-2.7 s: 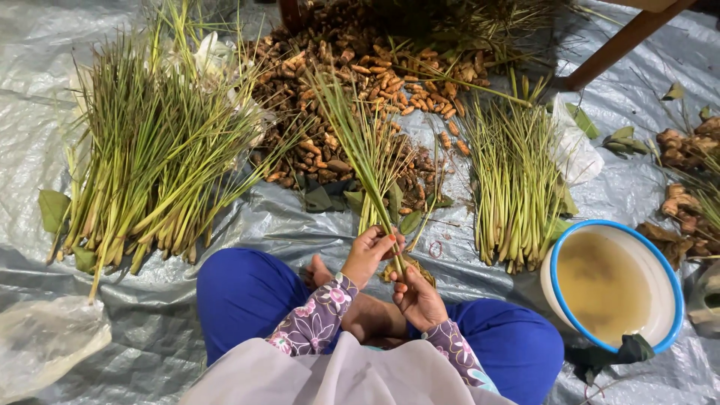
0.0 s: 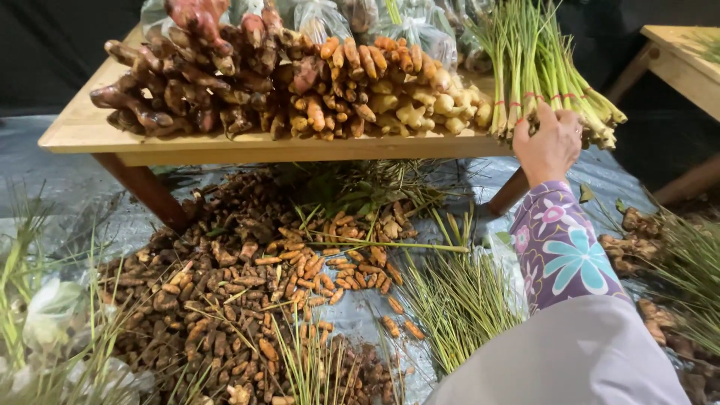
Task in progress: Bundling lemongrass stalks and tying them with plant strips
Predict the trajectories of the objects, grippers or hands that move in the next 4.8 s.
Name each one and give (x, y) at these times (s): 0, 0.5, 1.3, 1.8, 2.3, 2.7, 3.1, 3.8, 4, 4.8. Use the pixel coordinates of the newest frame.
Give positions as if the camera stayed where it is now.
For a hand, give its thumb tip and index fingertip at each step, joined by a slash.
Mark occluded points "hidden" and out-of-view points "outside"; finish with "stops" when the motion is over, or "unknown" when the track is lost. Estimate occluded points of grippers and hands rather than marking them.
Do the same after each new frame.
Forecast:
lemongrass bundle: (546, 73) (600, 83) hidden hidden hidden hidden hidden hidden hidden hidden
lemongrass bundle: (309, 371) (309, 371) (309, 371) outside outside outside outside outside outside outside
right hand: (524, 122)/(537, 106) (518, 330)/(508, 314) outside outside outside outside outside outside outside outside

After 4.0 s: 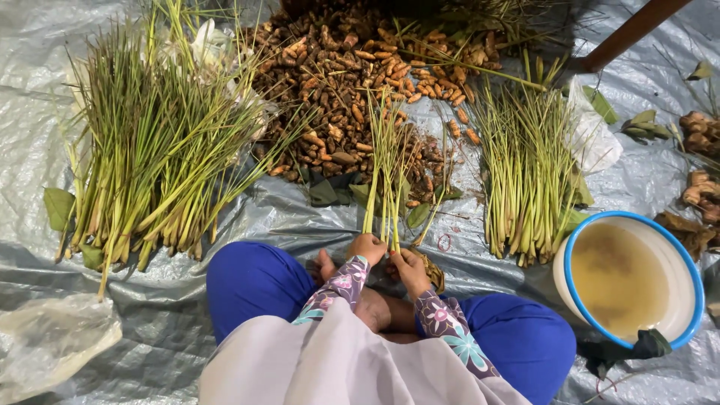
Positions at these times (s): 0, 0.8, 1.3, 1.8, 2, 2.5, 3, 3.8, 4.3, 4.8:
lemongrass bundle: (391, 186) (389, 188) (391, 190) (407, 185) (407, 185) (363, 186) (338, 220) (328, 291) (329, 284) (330, 285)
left hand: (388, 244)/(381, 248) (396, 247)/(389, 251) (401, 244)/(398, 247) (414, 208)/(420, 220) (415, 206)/(422, 218) (383, 207)/(393, 224) (377, 231)/(385, 244) (401, 295)/(389, 293) (387, 265)/(382, 273) (388, 266)/(383, 276)
right hand: (391, 253)/(388, 255) (384, 261)/(395, 241) (397, 253)/(402, 239) (416, 264)/(418, 250) (425, 264)/(425, 247) (408, 264)/(409, 251) (414, 262)/(413, 252) (427, 277)/(421, 270) (461, 251)/(460, 248) (439, 250)/(444, 255)

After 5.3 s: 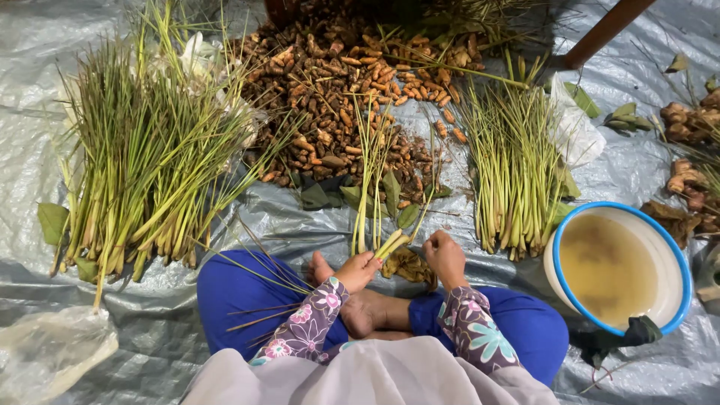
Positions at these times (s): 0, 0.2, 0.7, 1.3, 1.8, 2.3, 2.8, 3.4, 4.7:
lemongrass bundle: (326, 286) (327, 287) (325, 288) (328, 289) (331, 293) (334, 285) (334, 277) (334, 270) (330, 288)
red rubber band: (429, 242) (415, 247) (408, 247) (412, 245) (399, 256) (391, 257) (391, 251) (390, 241) (399, 258)
left hand: (380, 260)/(377, 272) (379, 259)/(377, 271) (378, 260)/(377, 271) (380, 264)/(379, 274) (390, 271)/(384, 279) (387, 259)/(380, 268) (384, 244)/(385, 248) (379, 230)/(384, 237) (395, 263)/(395, 262)
right hand: (427, 244)/(430, 245) (415, 251)/(415, 246) (414, 258)/(412, 238) (415, 242)/(416, 244) (398, 249)/(398, 245) (392, 256)/(397, 250) (400, 260)/(401, 268) (430, 251)/(431, 269) (424, 245)/(419, 235)

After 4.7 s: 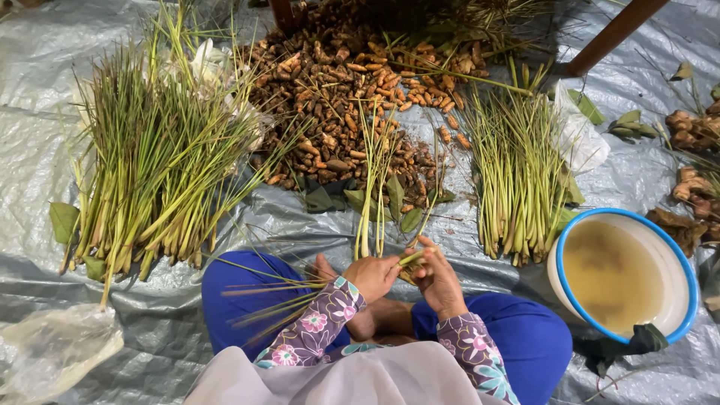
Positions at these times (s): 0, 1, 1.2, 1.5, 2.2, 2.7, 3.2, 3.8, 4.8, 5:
lemongrass bundle: (332, 291) (336, 276) (336, 273) (336, 274) (344, 277) (334, 282) (325, 281) (318, 268) (374, 211) (374, 210)
red rubber band: (402, 263) (392, 249) (392, 243) (393, 243) (402, 251) (400, 259) hidden hidden (403, 259) (404, 258)
left hand: (397, 268)/(397, 267) (390, 248)/(397, 245) (387, 239)/(393, 240) (384, 239)/(391, 235) (397, 259)/(403, 245) (393, 265)/(404, 254) (386, 269)/(391, 264) (383, 275)/(383, 272) (402, 251)/(403, 258) (402, 251)/(405, 250)
right hand: (426, 251)/(421, 240) (392, 271)/(398, 270) (391, 278)/(399, 283) (429, 262)/(430, 276) (433, 256)/(431, 240) (434, 251)/(427, 237) (420, 260)/(433, 240) (405, 269)/(401, 252) (412, 260)/(404, 265) (413, 258)/(401, 258)

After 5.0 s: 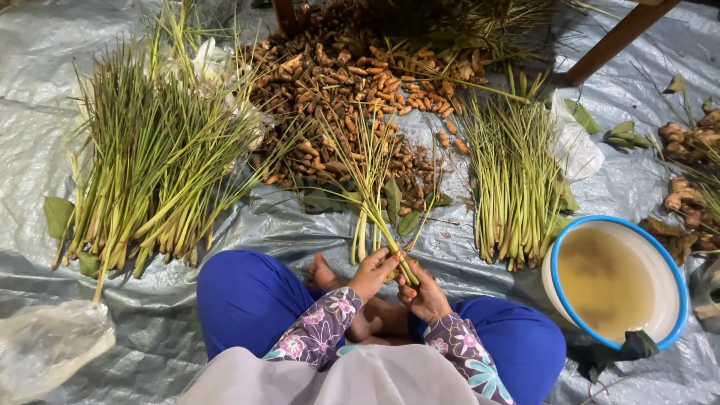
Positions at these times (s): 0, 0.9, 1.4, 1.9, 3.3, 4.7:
lemongrass bundle: (374, 211) (366, 190) (376, 203) (380, 208) (358, 213) (389, 242)
red rubber band: (402, 260) (402, 266) (400, 268) hidden (396, 276) (435, 282)
left hand: (401, 253)/(403, 252) (367, 187)/(353, 170) (375, 198)/(372, 196) (390, 208)/(392, 214) (360, 179)/(360, 199) (343, 197)/(349, 209)
right hand: (411, 260)/(399, 260) (403, 280)/(407, 264) (408, 277)/(400, 266) (401, 277)/(395, 278) (403, 277)/(399, 273) (453, 305)/(453, 283)

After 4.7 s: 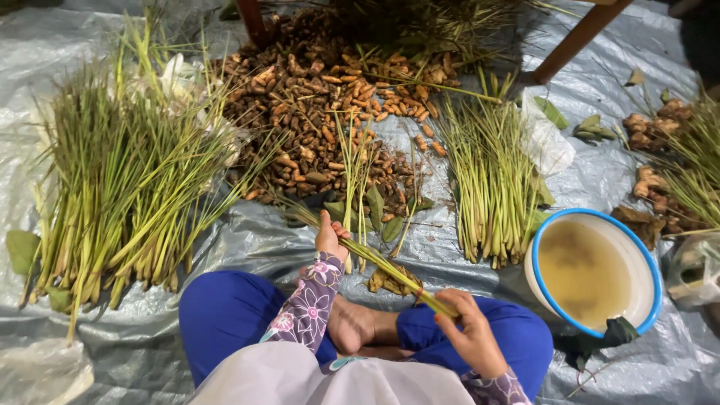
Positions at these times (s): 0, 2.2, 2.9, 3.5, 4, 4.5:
lemongrass bundle: (371, 255) outside outside outside outside hidden
red rubber band: (420, 292) outside outside hidden hidden hidden
right hand: (438, 316)/(437, 294) outside outside (467, 199)/(473, 185) (430, 289)/(429, 284) (420, 311)/(421, 303)

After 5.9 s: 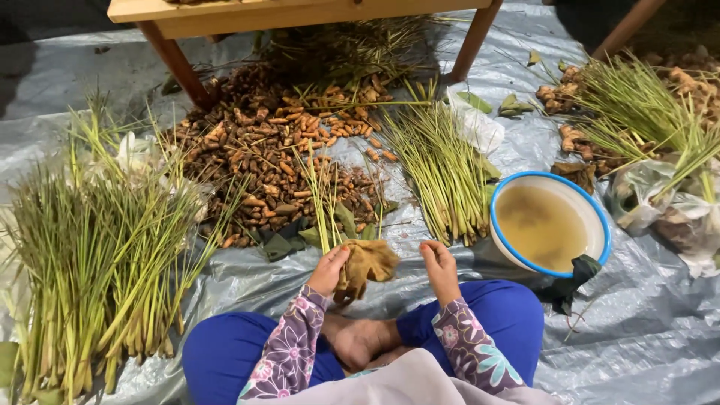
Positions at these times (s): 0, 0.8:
crumpled brown rag: (364, 266) (398, 258)
left hand: (342, 249)/(349, 247) (372, 250)/(377, 254)
right hand: (424, 247)/(421, 246) (420, 253)/(419, 261)

